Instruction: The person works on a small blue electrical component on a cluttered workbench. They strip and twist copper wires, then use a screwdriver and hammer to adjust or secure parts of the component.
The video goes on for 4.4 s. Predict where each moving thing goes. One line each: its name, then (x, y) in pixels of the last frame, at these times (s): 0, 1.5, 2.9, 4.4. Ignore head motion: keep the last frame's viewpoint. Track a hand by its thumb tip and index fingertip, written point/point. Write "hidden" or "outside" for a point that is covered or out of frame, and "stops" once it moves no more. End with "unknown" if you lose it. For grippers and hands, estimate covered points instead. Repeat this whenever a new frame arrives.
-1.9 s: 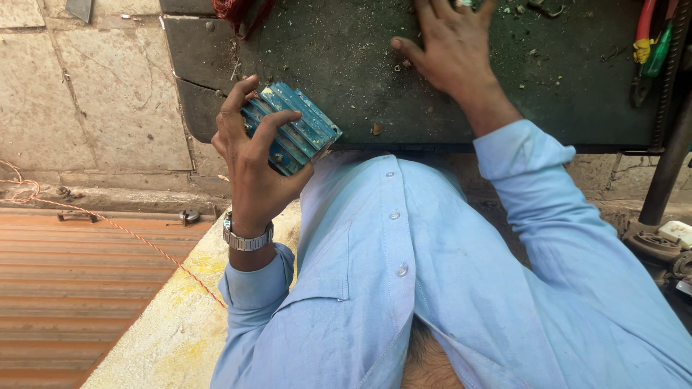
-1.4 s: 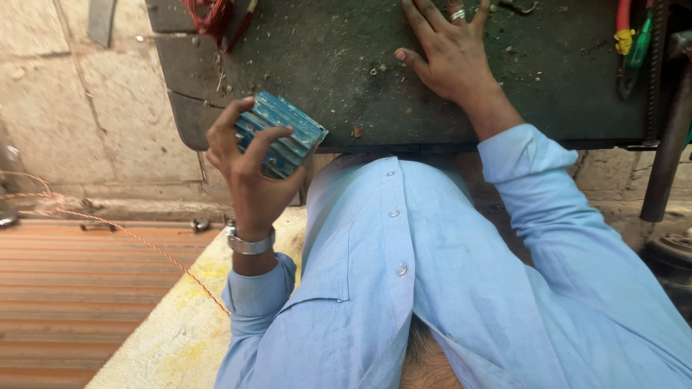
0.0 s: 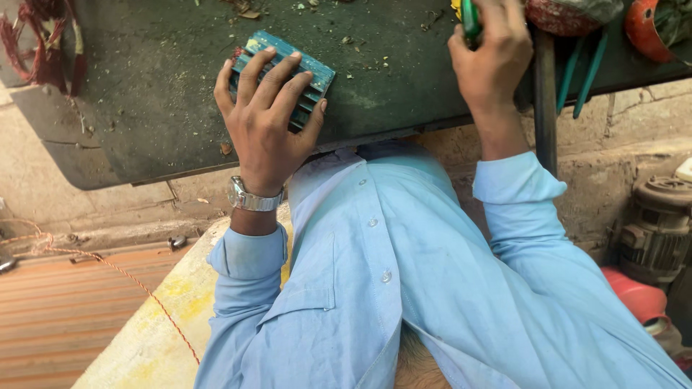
blue finned motor housing: (284, 82) (242, 92) (321, 81) (351, 60)
green-handled screwdriver: (469, 16) (322, 129) (429, 145) (408, 127)
left hand: (321, 99)/(307, 76) (280, 127)/(212, 64) (369, 90)/(369, 49) (375, 40)/(371, 36)
right hand: (464, 28)/(475, 6) (348, 119)/(349, 98) (412, 125)/(407, 93) (395, 109)/(395, 84)

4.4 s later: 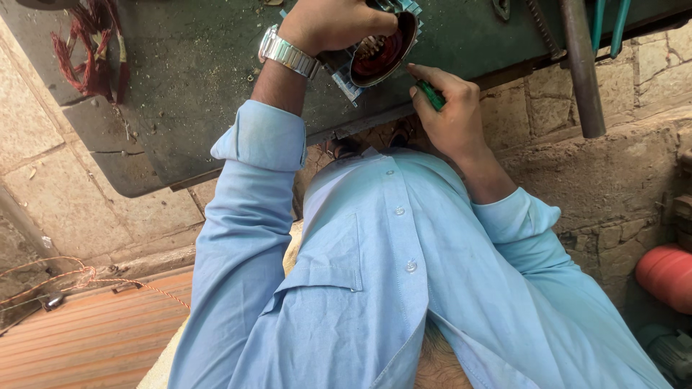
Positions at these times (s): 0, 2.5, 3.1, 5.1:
blue finned motor housing: (365, 49) hidden (339, 24) (321, 13)
green-handled screwdriver: (429, 94) (427, 53) (428, 55) outside
right hand: (413, 89)/(411, 64) (417, 49)/(405, 35) (412, 40)/(396, 29) (450, 5)/outside

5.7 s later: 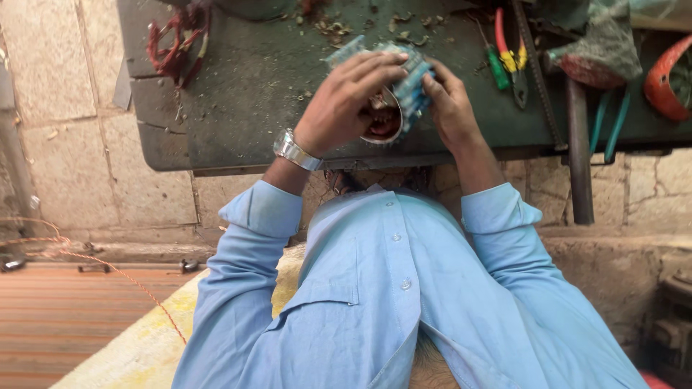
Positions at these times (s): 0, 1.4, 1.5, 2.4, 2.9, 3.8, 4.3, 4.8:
blue finned motor housing: (384, 93) (414, 70) (416, 69) (404, 59) (410, 74) (435, 63) (428, 47) (428, 47)
ribbed steel rod: (545, 87) (545, 87) (536, 57) (541, 105) (539, 108) (506, 94) (498, 97) (518, 79)
left hand: (378, 107)/(403, 71) (379, 63)/(376, 35) (376, 68)/(378, 49) (362, 69)/(365, 49) (369, 80)/(373, 65) (386, 78)/(401, 54) (374, 62)/(384, 42) outside
right hand: (428, 75)/(416, 57) (504, 44)/(499, 41) (535, 63)/(543, 64) (572, 158)/(573, 142) (538, 135)/(533, 119) (534, 109)/(539, 102) (519, 114)/(530, 109) (486, 108)/(493, 96)

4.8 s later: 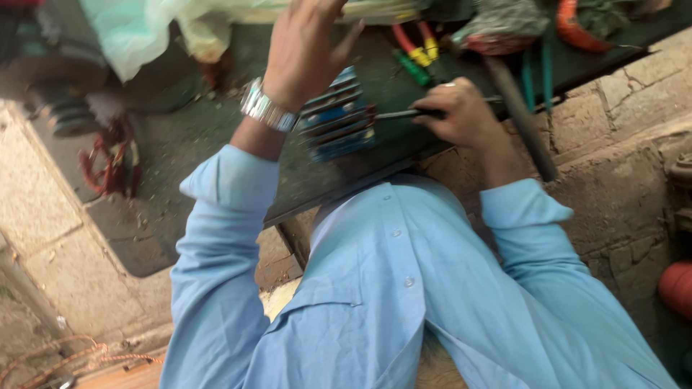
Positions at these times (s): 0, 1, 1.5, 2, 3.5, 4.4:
ribbed steel rod: (422, 111) (432, 94) stops
grey and red rag: (501, 27) (499, 19) (457, 63) (404, 113) (330, 106) (340, 108)
left hand: (367, 23)/outside (379, 97)/(369, 72) (436, 102)/(420, 57) (374, 122)/(382, 106) (316, 116)/(305, 111) (339, 127)/(329, 115)
right hand: (415, 126)/(416, 113) (526, 29)/(518, 15) (488, 56)/(466, 34) (436, 109)/(407, 101) (339, 106)/(338, 78) (354, 96)/(337, 83)

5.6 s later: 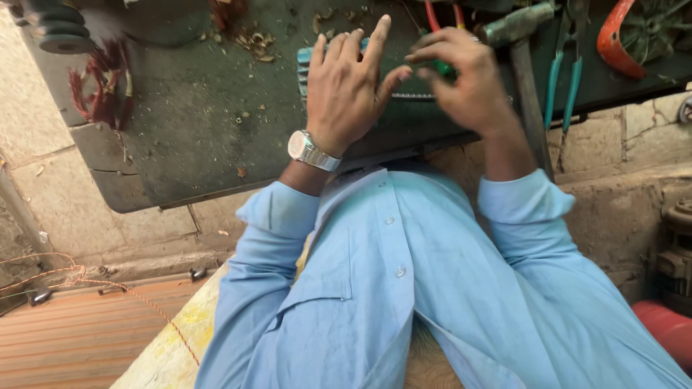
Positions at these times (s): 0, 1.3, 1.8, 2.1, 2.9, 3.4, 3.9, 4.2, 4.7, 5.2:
blue finned motor housing: (335, 81) (335, 81) (335, 81) (335, 81) (335, 81) (323, 78) (311, 78) (313, 78) (315, 75) (324, 84)
ribbed steel rod: (424, 96) (433, 98) (443, 92) (443, 92) (443, 92) (445, 92) (454, 82) (451, 81) (453, 77) (462, 78)
grey and red rag: hidden (368, 92) (368, 87) (363, 82) (315, 72) (310, 84) (298, 85) (300, 82) (304, 69) (302, 69)
metal-handled hammer: (527, 84) (527, 84) (527, 84) (527, 84) (527, 84) (527, 84) (527, 84) (510, 90) (543, 153) (560, 167)
left hand: (407, 75)/(382, 19) (349, 89)/(387, 54) (357, 91)/(389, 29) (346, 90)/(370, 23) (416, 74)/(406, 26) (401, 104)/(390, 89) (391, 100)/(370, 94) (387, 96)/(369, 90) (388, 85)/(379, 78) (385, 84)/(369, 86)
right hand: (418, 79)/(413, 62) (433, 109)/(431, 99) (426, 105)/(425, 74) (372, 100)/(368, 72) (412, 102)/(423, 75) (460, 100)/(458, 87) (503, 79)/(504, 68) (497, 99)/(522, 83) (541, 144)/(529, 146) (582, 136)/(550, 148)

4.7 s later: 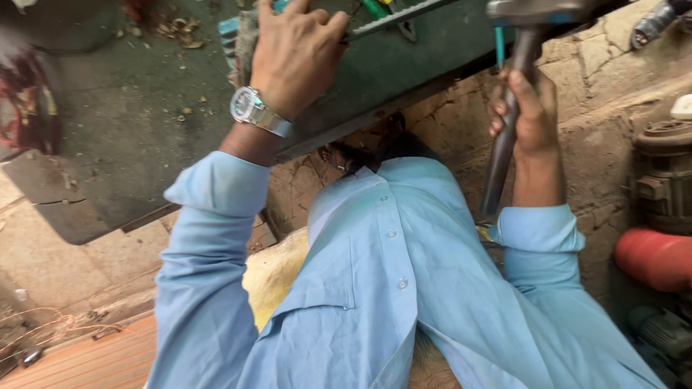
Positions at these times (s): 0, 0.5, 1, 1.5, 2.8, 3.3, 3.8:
blue finned motor housing: (259, 49) (293, 58) (319, 59) (322, 53) (313, 45) (300, 46) (289, 53)
ribbed steel rod: (405, 14) (416, 18) (422, 14) (428, 14) (422, 4) (417, 5) (376, 10)
grey and red rag: (248, 45) (245, 46) (261, 34) (263, 33) hidden (241, 31) (236, 35)
metal-handled hammer: (517, 84) (548, 95) (638, 66) (544, 89) (569, 66) outside (552, 65)
left hand: (342, 45)/(330, 39) (339, 46)/(323, 52) (352, 50)/(331, 53) (360, 51)/(333, 54) (351, 35)/(326, 42) (342, 38)/(314, 49) (334, 40)/(311, 42)
right hand: (514, 75)/(502, 82) (554, 58)/(523, 80) (650, 26)/(611, 30) (519, 83)/(501, 94) (542, 68)/(522, 74) outside/(665, 31) (526, 64)/(514, 65)

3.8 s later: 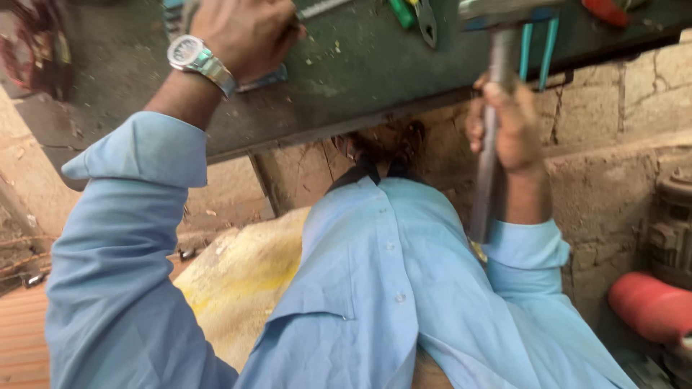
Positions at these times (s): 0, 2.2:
blue finned motor housing: (222, 41) (304, 50)
left hand: (298, 31)/(274, 30) (341, 52)/outside

